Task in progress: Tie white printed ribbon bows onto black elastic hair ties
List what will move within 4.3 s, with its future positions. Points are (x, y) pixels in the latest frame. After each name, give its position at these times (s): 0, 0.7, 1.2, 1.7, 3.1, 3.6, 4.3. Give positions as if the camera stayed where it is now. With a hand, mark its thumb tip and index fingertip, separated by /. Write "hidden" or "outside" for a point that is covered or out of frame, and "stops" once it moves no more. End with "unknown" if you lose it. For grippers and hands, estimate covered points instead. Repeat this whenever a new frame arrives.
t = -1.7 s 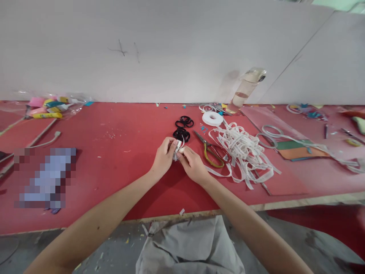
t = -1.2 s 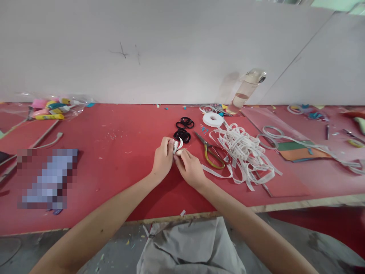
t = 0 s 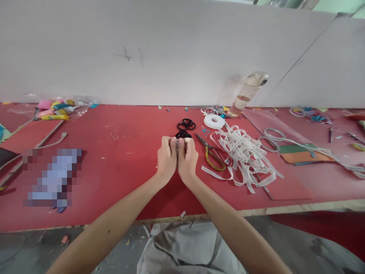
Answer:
white printed ribbon bow with black hair tie: (177, 149) (179, 150) (178, 152) (178, 151) (178, 151) (181, 149) (177, 140)
right hand: (181, 141)/(179, 145) (185, 141)/(182, 148) (183, 141)/(180, 147) (183, 142)/(181, 148) (183, 141)/(182, 149) (188, 139)/(185, 146) (182, 141)/(181, 142)

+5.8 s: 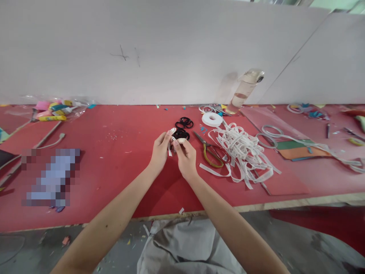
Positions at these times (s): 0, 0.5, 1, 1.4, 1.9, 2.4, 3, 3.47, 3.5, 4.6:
white printed ribbon bow with black hair tie: (172, 142) (180, 138) (182, 139) (179, 140) (175, 142) (180, 138) (180, 145) (178, 142) stops
left hand: (172, 131)/(171, 142) (181, 140)/(178, 146) (179, 141)/(179, 145) (176, 139)/(176, 144) (172, 135)/(172, 142) (178, 140)/(176, 141) (175, 140)/(176, 144) (173, 140)/(173, 145) (173, 140)/(173, 144) (172, 137)/(170, 140)
right hand: (176, 141)/(173, 147) (189, 138)/(190, 137) (185, 139)/(182, 140) (182, 140)/(180, 140) (182, 140)/(179, 138) (181, 140)/(179, 139) (187, 138)/(183, 144) (180, 141)/(180, 142) (179, 141)/(179, 142) (180, 139)/(177, 140)

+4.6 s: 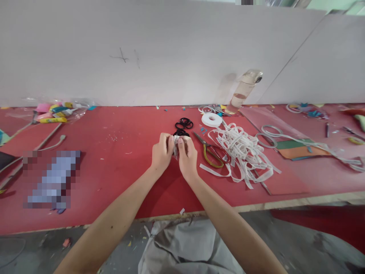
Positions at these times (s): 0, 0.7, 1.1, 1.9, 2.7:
white printed ribbon bow with black hair tie: (176, 144) (167, 141) (169, 140) (181, 144) (185, 146)
left hand: (172, 138)/(170, 141) (161, 132)/(163, 137) (163, 136)/(163, 140) (180, 148)/(179, 150) (183, 141)/(183, 147)
right hand: (180, 140)/(177, 141) (178, 145)/(174, 145) (168, 151)/(170, 154) (184, 144)/(182, 145) (191, 140)/(186, 147)

